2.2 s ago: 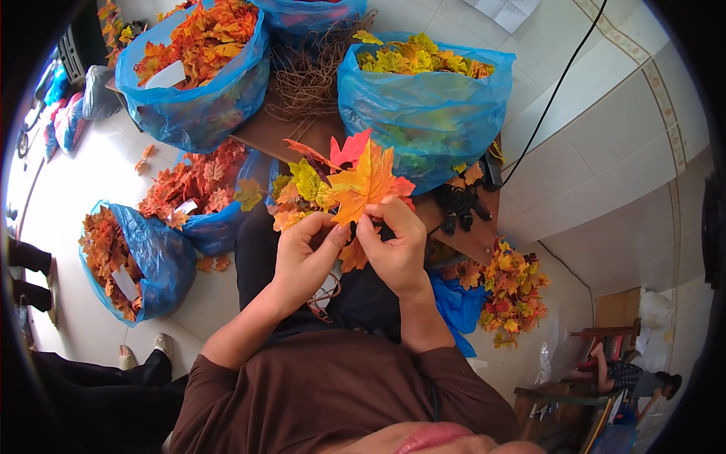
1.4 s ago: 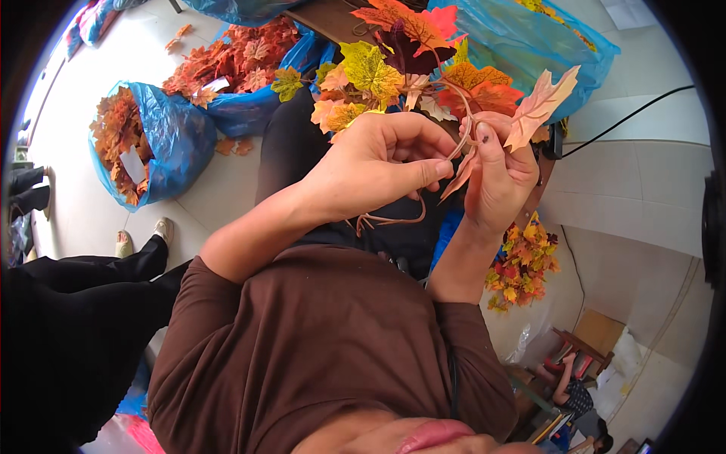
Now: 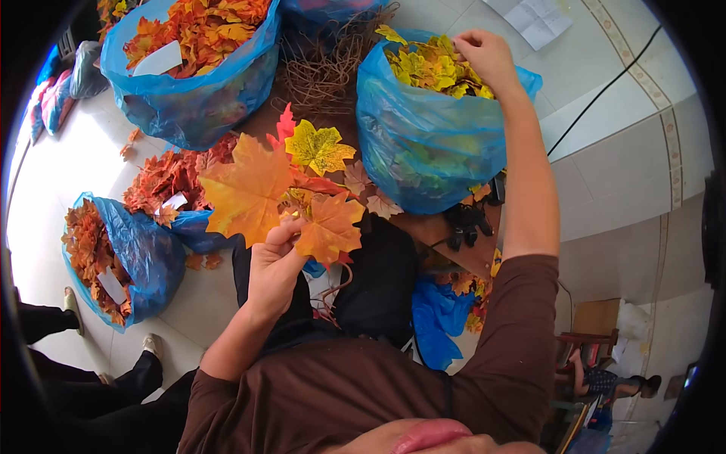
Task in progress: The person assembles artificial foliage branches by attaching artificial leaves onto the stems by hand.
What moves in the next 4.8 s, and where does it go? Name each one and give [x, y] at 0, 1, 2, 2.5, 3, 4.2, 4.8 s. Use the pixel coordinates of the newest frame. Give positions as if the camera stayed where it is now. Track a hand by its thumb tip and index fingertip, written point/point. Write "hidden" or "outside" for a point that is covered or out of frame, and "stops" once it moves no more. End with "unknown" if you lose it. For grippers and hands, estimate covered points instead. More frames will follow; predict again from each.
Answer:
artificial maple branch with mixed autumn leaves: [297, 187] [276, 158] [272, 189] [321, 220] [331, 231] [370, 234] [361, 232]
yellow-green speckled leaf sprig: hidden [420, 15] [519, 75] [397, 274] [418, 275] [421, 278] [423, 283]
left hand: [313, 238]/[317, 222] [280, 191]/[286, 183] [279, 216]/[293, 193] [325, 232]/[337, 231] [342, 244]/[363, 244] [373, 256]/[376, 234] [384, 256]/[387, 225]
right hand: [458, 45]/[458, 49] [426, 25]/[426, 26] [521, 96]/[512, 85] [400, 274]/[396, 251] [398, 275]/[390, 258] [407, 271]/[406, 246] [411, 270]/[403, 251]

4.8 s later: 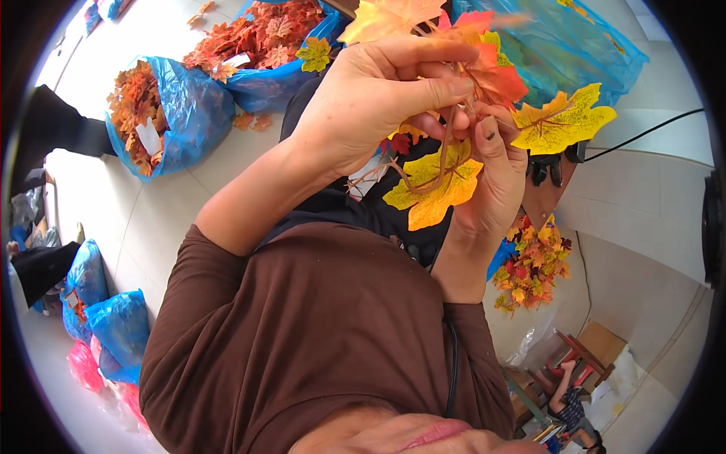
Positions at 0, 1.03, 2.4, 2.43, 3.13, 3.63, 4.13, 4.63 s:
artificial maple branch with mixed autumn leaves: [437, 54] [421, 33] [425, 59] [426, 59] [430, 63] [430, 67] [437, 58] [451, 63]
yellow-green speckled leaf sprig: [497, 150] [497, 150] [464, 115] [464, 115] [466, 123] [459, 124] [468, 115] [474, 110]
left hand: [459, 85]/[471, 61] [469, 101]/[472, 61] [423, 98]/[432, 88] [422, 96]/[431, 88] [417, 113]/[433, 97] [413, 108]/[424, 104] [427, 100]/[441, 86] [444, 82]/[449, 45]
right hand: [487, 124]/[483, 100] [477, 125]/[477, 107] [443, 112]/[439, 109] [442, 113]/[438, 109] [439, 122]/[439, 114] [425, 127]/[432, 116] [448, 117]/[448, 109] [469, 111]/[458, 97]

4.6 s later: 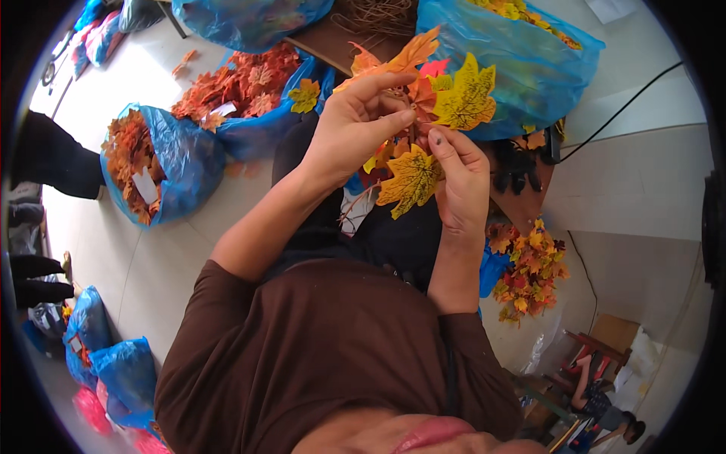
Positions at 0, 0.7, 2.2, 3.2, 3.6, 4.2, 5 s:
artificial maple branch with mixed autumn leaves: [414, 96] [336, 101] [235, 169] [250, 156] [234, 160] [232, 159] [290, 136]
yellow-green speckled leaf sprig: [440, 134] [392, 114] [244, 167] [258, 156] [235, 163] [259, 155] [294, 144]
orange-brown veined leaf sprig: hidden hidden hidden hidden hidden [123, 149] [181, 79]
left hand: [410, 114]/[411, 81] [363, 158]/[373, 155] [248, 176]/[255, 170] [260, 185]/[262, 182] [246, 173]/[248, 172] [242, 183]/[245, 179] [280, 163]/[290, 154]
right hand: [436, 135]/[425, 125] [380, 112]/[379, 102] [218, 135]/[211, 127] [239, 106]/[244, 102] [152, 164]/[154, 159] [132, 150]/[134, 150] [190, 50]/[190, 44]

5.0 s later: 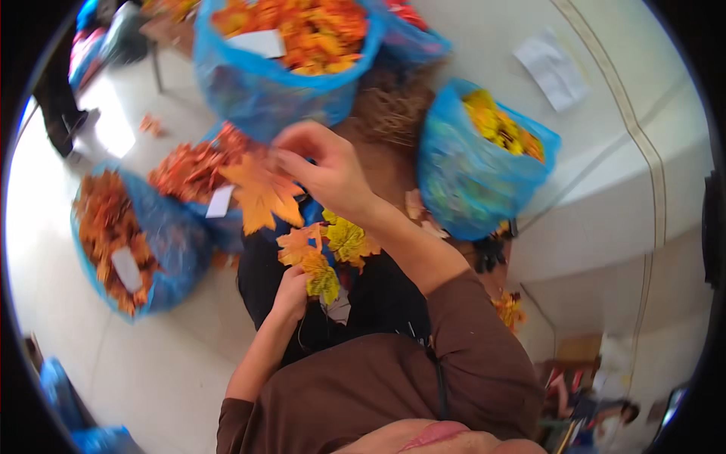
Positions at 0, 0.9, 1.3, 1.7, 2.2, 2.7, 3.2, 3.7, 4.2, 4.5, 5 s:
artificial maple branch with mixed autumn leaves: [327, 250] [415, 240] [423, 240] [438, 247] [445, 263] [444, 264] [449, 266] [450, 267] [446, 265] [439, 259] [443, 256]
yellow-green speckled leaf sprig: [331, 259] [412, 243] [419, 245] [439, 252] [434, 310] [453, 262] [460, 264] [462, 265] [453, 269] [446, 261] [448, 258]
orange-brown veined leaf sprig: [263, 187] [477, 288] [492, 274] [478, 280] [474, 286] [448, 307] [453, 310] [452, 310] [447, 303] [436, 294] [443, 286]
left hand: [317, 276]/[326, 267] [389, 245]/[384, 242] [395, 249]/[386, 244] [424, 267]/[421, 263] [433, 292]/[431, 289] [436, 289]/[434, 284] [445, 294]/[443, 287] [448, 296]/[445, 290] [440, 294]/[439, 289] [438, 282]/[434, 281] [435, 279]/[436, 272]
right hand: [280, 155]/[280, 146] [467, 293]/[461, 287] [478, 286]/[474, 277] [461, 288]/[458, 277] [459, 297]/[457, 290] [442, 300]/[440, 288] [448, 300]/[446, 291] [447, 299]/[445, 291] [442, 293]/[439, 284] [435, 285]/[423, 275] [438, 275]/[423, 267]

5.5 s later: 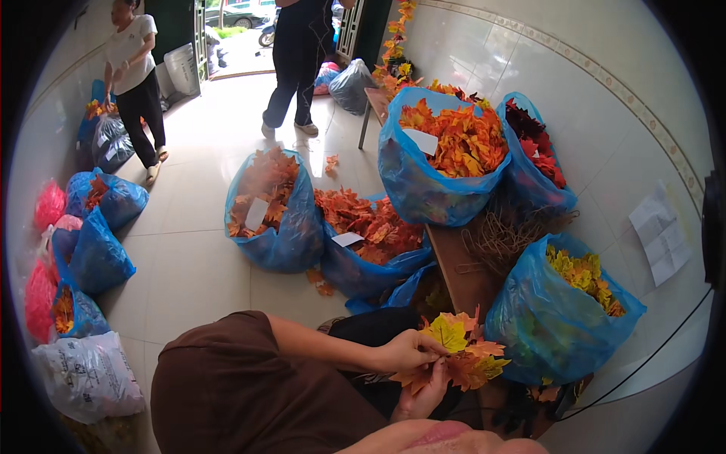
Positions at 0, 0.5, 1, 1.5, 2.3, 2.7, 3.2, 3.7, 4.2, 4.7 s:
artificial maple branch with mixed autumn leaves: [463, 346] [465, 341] [465, 353] [467, 348] [468, 343] [453, 339] [442, 321] [434, 295] [388, 264] [379, 246]
yellow-green speckled leaf sprig: [465, 346] [463, 341] [462, 351] [468, 342] [481, 330] [464, 326] [440, 302] [426, 276] [399, 258] [387, 238]
orange-brown veined leaf sprig: [451, 370] [464, 358] [457, 368] [467, 368] [474, 361] [465, 361] [462, 333] [455, 305] [382, 261] [370, 242]
left hand: [438, 357]/[448, 354] [431, 351]/[440, 347] [432, 358]/[441, 353] [429, 369]/[431, 367] [427, 362]/[430, 374] [416, 375]/[425, 382] [419, 357]/[427, 361] [404, 319]/[414, 320] [360, 280]/[364, 279] [350, 260]/[355, 258]
right hand: [445, 361]/[446, 347] [439, 360]/[439, 352] [436, 364]/[435, 359] [451, 365]/[453, 360] [457, 366]/[457, 362] [446, 366]/[452, 358] [447, 348]/[453, 338] [440, 316]/[441, 307] [472, 169]/[472, 167] [446, 158]/[451, 164]

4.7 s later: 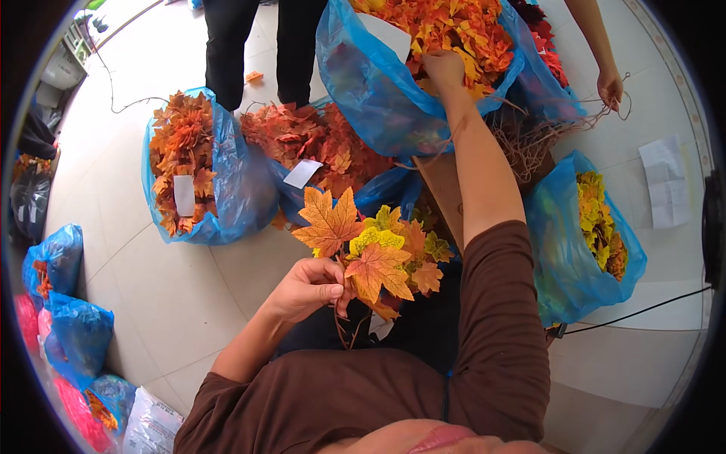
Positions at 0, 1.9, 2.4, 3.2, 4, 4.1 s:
artificial maple branch with mixed autumn leaves: [369, 250] [532, 344] [539, 348] [514, 275] [542, 311] [542, 312]
yellow-green speckled leaf sprig: [378, 233] [521, 345] [529, 352] [499, 279] [567, 305] [568, 306]
orange-brown veined leaf sprig: [354, 247] [543, 337] [547, 339] [521, 253] [536, 312] [536, 313]
yellow-orange red-tipped leaf sprig: [445, 51] [513, 384] [530, 392] [528, 335] [539, 356] [538, 356]
left hand: [337, 289]/[341, 282] [531, 370]/[534, 363] [538, 375]/[537, 368] [533, 318]/[534, 311] [547, 350]/[550, 342] [547, 350]/[550, 342]
right hand: [421, 52]/[427, 58] [510, 387]/[518, 379] [526, 391]/[536, 386] [525, 332]/[532, 325] [536, 361]/[544, 349] [536, 361]/[544, 349]

